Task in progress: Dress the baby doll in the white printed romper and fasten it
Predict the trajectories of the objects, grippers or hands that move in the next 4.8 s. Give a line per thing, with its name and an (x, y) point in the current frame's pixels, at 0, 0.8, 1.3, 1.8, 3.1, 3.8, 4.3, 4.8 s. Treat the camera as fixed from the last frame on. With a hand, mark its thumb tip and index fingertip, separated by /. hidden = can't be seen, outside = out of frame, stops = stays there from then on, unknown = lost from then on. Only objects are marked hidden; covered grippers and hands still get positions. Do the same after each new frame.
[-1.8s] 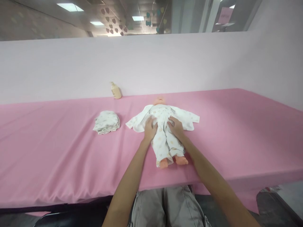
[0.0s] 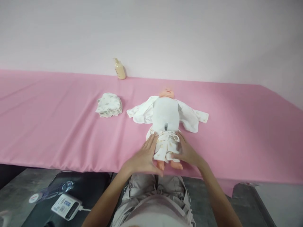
white baby pants with yellow print: (165, 145) (168, 164) (168, 206) outside outside outside outside outside
left hand: (162, 177)/(158, 136) (159, 175)/(168, 172) (153, 218)/(157, 208) unknown
right hand: (171, 155)/(176, 131) (173, 171)/(173, 163) (174, 221)/(176, 212) outside unknown

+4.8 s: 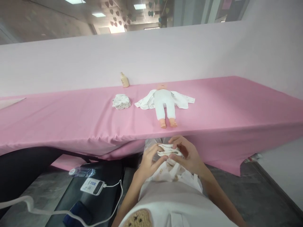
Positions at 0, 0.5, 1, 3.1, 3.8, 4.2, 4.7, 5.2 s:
white baby top with yellow print: (165, 99) (165, 99) (165, 99) (165, 99) (165, 99) (173, 98) stops
white baby pants with yellow print: (169, 159) (168, 160) (175, 135) (117, 117) (121, 111) (118, 113) stops
left hand: (167, 155)/(163, 155) (163, 155)/(160, 152) (160, 149)/(154, 137) (126, 124)/(120, 122) (128, 117)/(124, 116) (150, 99)/(149, 96) (151, 96)/(148, 96) (144, 100)/(145, 99)
right hand: (170, 156)/(174, 151) (172, 155)/(176, 146) (188, 118)/(193, 107) (177, 159)/(169, 150) (162, 114)/(160, 116) (152, 97)/(151, 94) (151, 96)/(151, 94) (155, 96)/(151, 92)

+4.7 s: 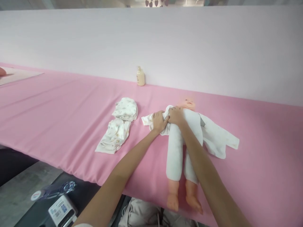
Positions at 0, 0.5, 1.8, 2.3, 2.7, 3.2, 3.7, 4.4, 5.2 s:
baby doll: (185, 131) (185, 133) (192, 135) (187, 125) (182, 117) (159, 104) (155, 103) (156, 106) (156, 106)
white baby top with yellow print: (208, 133) (204, 132) (222, 141) (223, 141) (209, 138) (195, 133) (191, 133) (215, 180) hidden
left hand: (168, 116)/(165, 113) (157, 117)/(159, 117) (194, 130)/(189, 123) unknown
right hand: (169, 116)/(170, 111) (176, 118)/(171, 109) (192, 116)/(192, 111) (207, 130)/(204, 122) (210, 133)/(211, 124) (211, 134)/(209, 127) (213, 134)/(209, 127) (213, 171)/(221, 176) outside

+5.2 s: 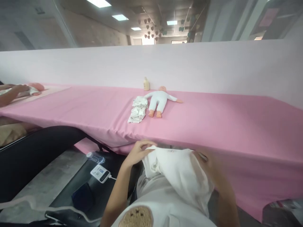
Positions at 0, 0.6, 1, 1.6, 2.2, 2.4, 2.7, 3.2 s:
white baby top with yellow print: (176, 167) (172, 164) (175, 162) (175, 160) (188, 186) (180, 171) (177, 145) (176, 164)
left hand: (156, 150)/(158, 147) (151, 145)/(156, 140) (155, 148)/(161, 140) (155, 148)/(159, 146) (149, 176)/(148, 184) (163, 139)/(156, 146) (173, 134)/(164, 136) (172, 139)/(172, 135)
right hand: (196, 152)/(196, 157) (189, 155)/(191, 157) (196, 155)/(186, 154) (194, 151)/(186, 146) unknown

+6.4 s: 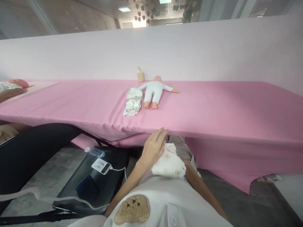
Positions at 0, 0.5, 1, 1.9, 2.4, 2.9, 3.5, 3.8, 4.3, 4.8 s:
white baby top with yellow print: (168, 162) (173, 159) (131, 75) (132, 105) stops
white baby top with green print: (135, 93) (135, 93) (135, 93) (135, 89) (141, 68) (205, 113) (216, 111) (213, 110) (183, 102) (183, 100)
white baby pants with green print: hidden hidden hidden hidden (139, 81) (209, 129) (217, 126) (214, 125) (220, 119) (220, 119)
left hand: (167, 143)/(171, 132) (170, 159)/(177, 148) (126, 90)/(132, 84) (142, 97)/(142, 93) (136, 69)/(132, 65) (193, 129)/(200, 124) (176, 120)/(181, 119) (174, 111)/(177, 114) (174, 98)/(176, 97) (172, 92)/(173, 85)

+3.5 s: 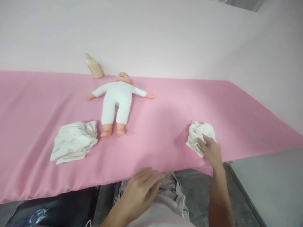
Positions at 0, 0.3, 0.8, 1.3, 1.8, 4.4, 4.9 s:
baby doll: (119, 96) (119, 96) (119, 96) (119, 96) (119, 96) (118, 98) (120, 76)
white baby top with green print: (201, 136) (199, 137) (165, 153) (165, 155) (149, 158) (165, 112) (165, 112)
white baby pants with green print: (199, 145) (197, 147) (203, 140) stops
left hand: (156, 184)/(164, 179) (152, 171)/(156, 170) (149, 154)/(153, 134) (145, 144)/(145, 128) (148, 131)/(151, 135) (116, 89)/(111, 91) (108, 67)/(109, 65)
right hand: (197, 139)/(199, 135) (207, 128)/(204, 130) (162, 164)/(158, 156) (167, 133)/(166, 131) (154, 136)/(152, 140) (133, 96)/(134, 98) (129, 81)/(130, 79)

